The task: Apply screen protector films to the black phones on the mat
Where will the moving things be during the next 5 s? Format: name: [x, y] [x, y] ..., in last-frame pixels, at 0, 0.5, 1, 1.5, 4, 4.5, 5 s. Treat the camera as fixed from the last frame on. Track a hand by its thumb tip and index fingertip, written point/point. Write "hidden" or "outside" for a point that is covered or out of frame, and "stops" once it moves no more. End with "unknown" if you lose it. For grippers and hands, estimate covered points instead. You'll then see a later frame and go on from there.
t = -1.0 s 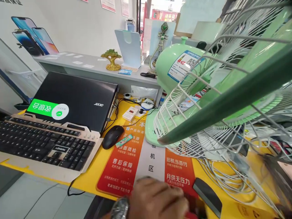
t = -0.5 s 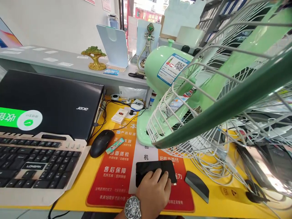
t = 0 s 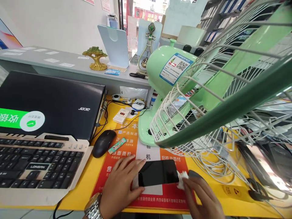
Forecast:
white wipe: [182, 179] [166, 165] [169, 163] [168, 164] [173, 193] [165, 200] [173, 180]
yellow bottle with black nozzle: [237, 192] [237, 192] [237, 192] [237, 192] hidden hidden [128, 195]
right hand: [184, 183]/[180, 178] [165, 171]/[161, 172] [167, 167]/[165, 169] [167, 170]/[164, 173] [182, 197]/[174, 192] [167, 200]/[166, 185] [180, 179]/[176, 169]

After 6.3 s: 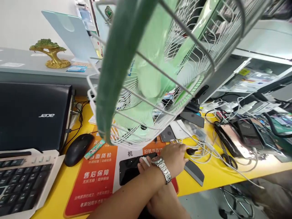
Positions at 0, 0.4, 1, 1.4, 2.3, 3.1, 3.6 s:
black phone: [137, 168] [137, 168] [132, 167] [131, 168] [129, 168] [133, 168] [134, 167]
white wipe: [146, 161] [144, 162] [142, 164] [127, 163] [142, 156] [143, 163] [151, 166]
left hand: [191, 158]/[188, 150] [168, 170]/[167, 150] [120, 176]/[122, 159] stops

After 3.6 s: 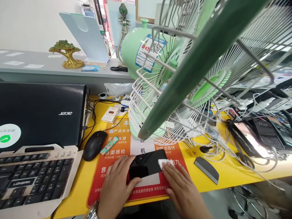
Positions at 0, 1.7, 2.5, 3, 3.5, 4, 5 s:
black phone: [148, 164] hidden [155, 164] [153, 163] [154, 163] [154, 163] [156, 166]
white wipe: [165, 164] [201, 170] stops
clear screen protector film: hidden hidden hidden [163, 168] [159, 161] [158, 163] [156, 166]
right hand: [168, 187]/[161, 169] [208, 131]/[204, 130] unknown

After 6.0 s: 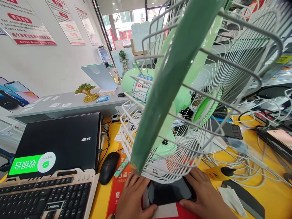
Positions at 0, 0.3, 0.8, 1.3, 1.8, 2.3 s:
black phone: [171, 191] [171, 192] [171, 194] [171, 196] [170, 197] [168, 196]
clear screen protector film: [171, 191] [171, 192] [171, 194] [171, 196] [170, 197] [168, 196]
left hand: [146, 205]/[153, 174] [145, 204]/[153, 175] [146, 206]/[154, 182] [146, 206]/[151, 180] [146, 205]/[151, 177] [148, 204]/[154, 183]
right hand: [182, 199]/[176, 169] [183, 200]/[177, 169] [184, 200]/[178, 170] [184, 198]/[178, 173] [182, 198]/[176, 174] [182, 201]/[174, 179]

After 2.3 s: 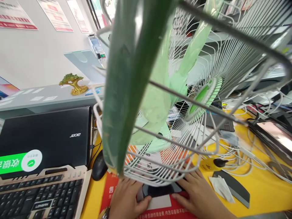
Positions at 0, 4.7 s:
left hand: [143, 196]/[149, 177] [140, 201]/[147, 194]
right hand: [175, 192]/[168, 172] [176, 177]/[171, 165]

